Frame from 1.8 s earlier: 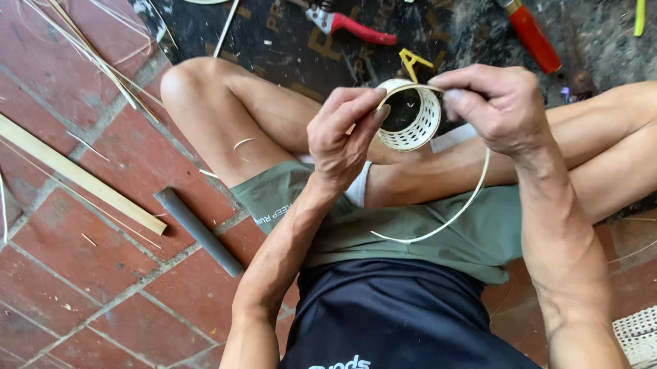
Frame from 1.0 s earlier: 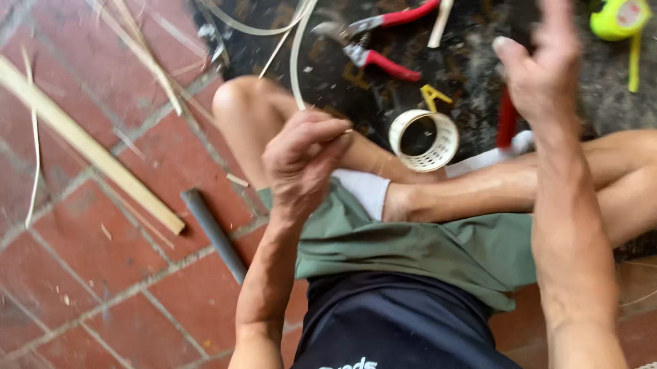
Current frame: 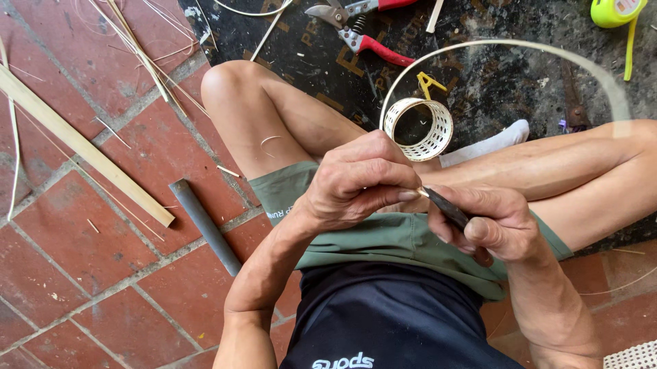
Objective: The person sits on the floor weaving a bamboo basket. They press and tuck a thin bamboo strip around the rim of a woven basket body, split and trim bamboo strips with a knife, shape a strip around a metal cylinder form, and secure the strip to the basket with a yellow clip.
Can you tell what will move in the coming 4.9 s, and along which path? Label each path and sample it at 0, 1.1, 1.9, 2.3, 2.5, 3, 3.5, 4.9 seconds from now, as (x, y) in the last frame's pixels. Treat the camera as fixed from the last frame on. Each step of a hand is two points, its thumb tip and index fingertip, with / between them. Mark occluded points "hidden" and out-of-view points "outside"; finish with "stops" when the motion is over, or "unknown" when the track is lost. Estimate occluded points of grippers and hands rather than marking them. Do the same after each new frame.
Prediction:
thin bamboo strip: (467, 44) (438, 119) (519, 97) (525, 157) (529, 155) (390, 189) (352, 230) (240, 238)
red-handled knife: (457, 217) (466, 239) (461, 205) (459, 226) (452, 221) (454, 197) (436, 212) (323, 38)
split-off bamboo sliver: hidden hidden (418, 183) (414, 201) (412, 193) (431, 209) (405, 228) outside
left hand: (415, 196)/(413, 183) (423, 232)/(417, 214) (411, 194)/(413, 187) (405, 200)/(418, 194) (397, 204)/(412, 192) (348, 231)/(359, 231) (366, 208)/(372, 217) (234, 186)/(247, 184)
right hand: (479, 228)/(439, 189) (490, 259)/(447, 218) (437, 201)/(439, 162) (433, 209)/(414, 177) (433, 206)/(414, 181) (435, 179)/(427, 152) (407, 191)/(393, 168) (238, 13)/(244, 23)

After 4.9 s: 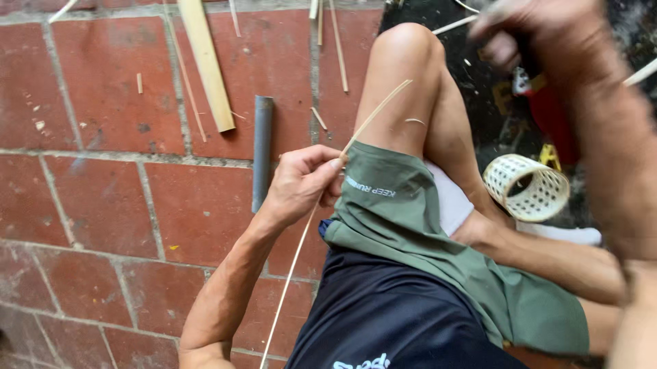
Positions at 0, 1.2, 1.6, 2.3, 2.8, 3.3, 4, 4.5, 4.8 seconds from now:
small woven bamboo basket: (527, 189) (527, 189) (505, 212) (499, 215) (499, 216) (502, 218) (500, 220) (503, 227) (500, 228)
thin bamboo strip: (316, 205) (629, 186) (551, 333) (526, 205) (515, 200) (598, 299) (506, 209) (592, 283) (607, 298)
red-handled knife: (544, 97) (634, 252) stops
left hand: (342, 157)/(350, 161) (644, 182)/(637, 189) (501, 197)/(505, 190) (492, 194)/(497, 187) (495, 194)/(496, 188) (498, 197)/(499, 192) (498, 207)/(499, 203) (495, 209)/(489, 206) (486, 215)/(479, 212)
right hand: (475, 18)/(465, 28) outside (631, 247)/outside (536, 214)/(538, 209) (530, 210)/(533, 206) (524, 209)/(529, 208) (505, 215)/(512, 218) (535, 244)/(541, 239) (500, 223)/(500, 212)

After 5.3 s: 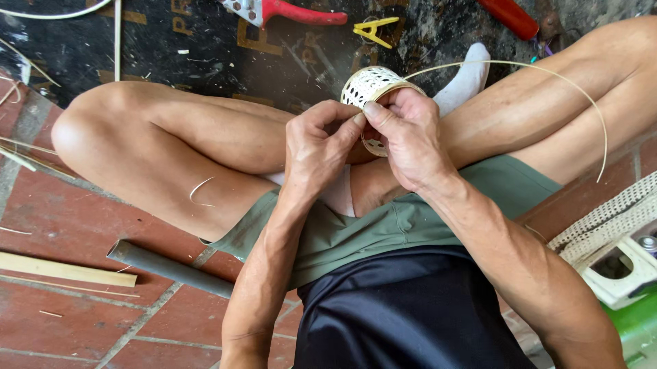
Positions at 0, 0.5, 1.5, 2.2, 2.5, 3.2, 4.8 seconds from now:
small woven bamboo basket: (381, 107) (383, 107) (383, 108) (381, 94) (383, 91) (379, 99) (376, 94)
thin bamboo strip: (539, 68) (544, 74) (503, 145) (480, 152) (510, 122) (487, 140) (499, 88)
left hand: (360, 118)/(360, 115) (362, 112)/(362, 113) (357, 117)/(356, 118) (354, 93)/(353, 96) (353, 80)/(352, 85) (350, 95)/(349, 97) (351, 83)/(348, 84)
right hand: (372, 107)/(365, 99) (379, 101)/(376, 90) (392, 90)/(392, 80) (371, 71)/(380, 56) (365, 56)/(365, 50) (364, 72)/(369, 65) outside

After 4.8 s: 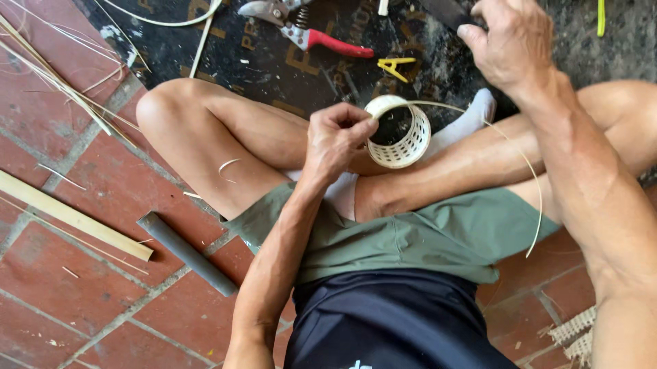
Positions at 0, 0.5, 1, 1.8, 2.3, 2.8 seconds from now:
small woven bamboo basket: (396, 131) (398, 128) (397, 129) (389, 109) (389, 120) (400, 136)
thin bamboo strip: (508, 139) (531, 141) (548, 181) (521, 131) (517, 117) (516, 188)
yellow clip: (393, 67) (412, 71) (377, 110) (362, 78) (363, 87) (382, 153)
left hand: (375, 118)/(373, 120) (378, 116)/(374, 120) (386, 108)/(378, 116) (357, 92)/(353, 95) (358, 101)/(356, 106) (369, 154)/(369, 144)
right hand: (451, 22)/(463, 7) (420, 81)/(421, 61) (405, 117)/(410, 111) (444, 80)/(446, 76) (399, 83)/(400, 87) (398, 120)/(399, 111)

